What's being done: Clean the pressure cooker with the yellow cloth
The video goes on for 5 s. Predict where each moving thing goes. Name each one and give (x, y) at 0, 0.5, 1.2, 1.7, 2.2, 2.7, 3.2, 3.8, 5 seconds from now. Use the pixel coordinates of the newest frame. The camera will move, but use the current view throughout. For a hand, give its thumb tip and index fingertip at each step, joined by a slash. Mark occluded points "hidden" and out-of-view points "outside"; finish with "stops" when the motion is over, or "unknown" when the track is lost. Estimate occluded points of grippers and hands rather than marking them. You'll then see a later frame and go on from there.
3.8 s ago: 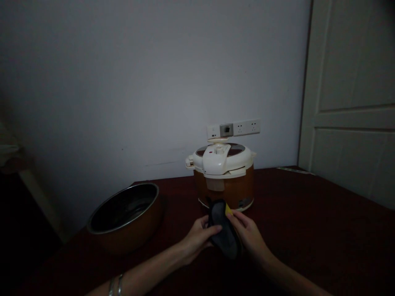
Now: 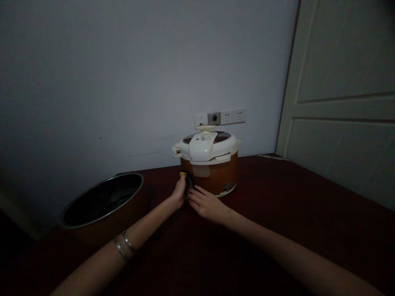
yellow and gray cloth: (188, 183) (186, 181) (209, 192) (188, 182) (217, 192) (214, 178) (222, 174) (238, 163) (195, 193)
left hand: (186, 174)/(191, 179) (180, 172)/(183, 174) (182, 180)/(187, 178) (181, 181)/(185, 179) (181, 181)/(185, 178) (181, 181)/(185, 178) (181, 181)/(185, 177) (182, 181)/(186, 178) (176, 182)/(180, 177)
right hand: (193, 206)/(189, 203) (189, 196)/(186, 192) (212, 200)/(208, 198) (188, 198)/(188, 195) (218, 204)/(217, 201) (217, 180)/(214, 173) (226, 175)/(225, 170) (240, 161)/(241, 160) (200, 201)/(196, 199)

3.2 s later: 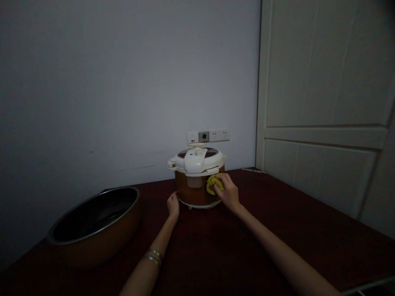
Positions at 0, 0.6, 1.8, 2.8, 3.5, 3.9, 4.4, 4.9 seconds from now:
yellow and gray cloth: (213, 184) (225, 175) (189, 204) (223, 199) (220, 208) (215, 217) (208, 220) (218, 219)
left hand: (174, 194)/(178, 191) (175, 194)/(179, 191) (170, 195)/(173, 191) (172, 196)/(176, 193) (206, 199)/(205, 190) (211, 214)/(214, 212) (195, 213)/(208, 207) (209, 224)/(215, 209)
right hand: (216, 186)/(215, 181) (227, 173)/(228, 173) (194, 212)/(190, 211) (229, 203)/(223, 203) (223, 199)/(215, 203) (219, 214)/(212, 206) (214, 214)/(210, 207) (215, 195)/(215, 193)

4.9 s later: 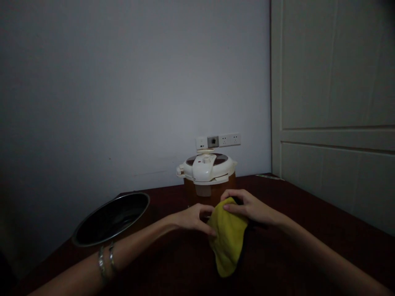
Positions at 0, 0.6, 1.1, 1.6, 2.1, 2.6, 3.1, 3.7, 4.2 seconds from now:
yellow and gray cloth: (228, 234) (230, 218) (170, 157) (178, 162) (173, 187) (177, 166) (177, 168) (180, 157) (191, 167)
left hand: (218, 239)/(225, 222) (228, 206)/(224, 200) (170, 150)/(167, 144) (180, 164)/(179, 165) (173, 178)/(171, 181) (178, 160)/(177, 161) (180, 168)/(181, 166) (181, 149)/(183, 154) (201, 170)/(200, 158)
right hand: (224, 207)/(223, 205) (217, 209)/(216, 210) (222, 231)/(218, 233) (225, 233)/(220, 236) (225, 232)/(219, 236) (224, 232)/(219, 237) (225, 233)/(219, 238) stops

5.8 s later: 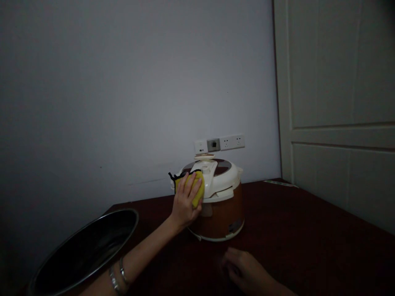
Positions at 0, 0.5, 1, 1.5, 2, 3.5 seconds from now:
yellow and gray cloth: (190, 187) (205, 192) (193, 188) (226, 184) (223, 187) (245, 265)
left hand: (200, 199)/(201, 179) (224, 213)/(226, 188) (207, 201)/(208, 183) (247, 196)/(241, 176) (242, 204)/(238, 183) (235, 255)/(247, 254)
right hand: (234, 271)/(224, 271) (235, 273)/(224, 272) (234, 274)/(223, 272) (234, 273)/(223, 272) (235, 275)/(223, 272) (243, 267)/(232, 249)

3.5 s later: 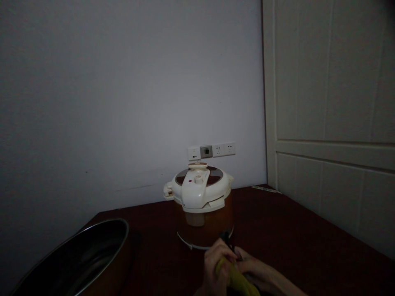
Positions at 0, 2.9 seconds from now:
left hand: (227, 265)/(237, 263) (186, 163)/(183, 169)

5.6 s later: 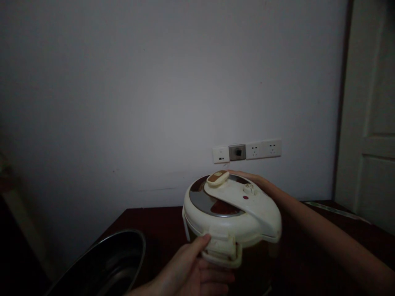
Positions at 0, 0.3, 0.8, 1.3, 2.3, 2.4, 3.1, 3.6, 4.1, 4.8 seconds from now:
yellow and gray cloth: hidden hidden hidden hidden outside outside (287, 277) (286, 274) (283, 279) (219, 283)
left hand: (208, 233)/(228, 255) (204, 231)/(222, 249) (213, 229)/(222, 237) (244, 233)/(253, 238) outside (230, 274)/(232, 270) (183, 220)/(187, 215) (190, 224)/(194, 222) (187, 227)/(195, 221) (182, 230)/(196, 218)

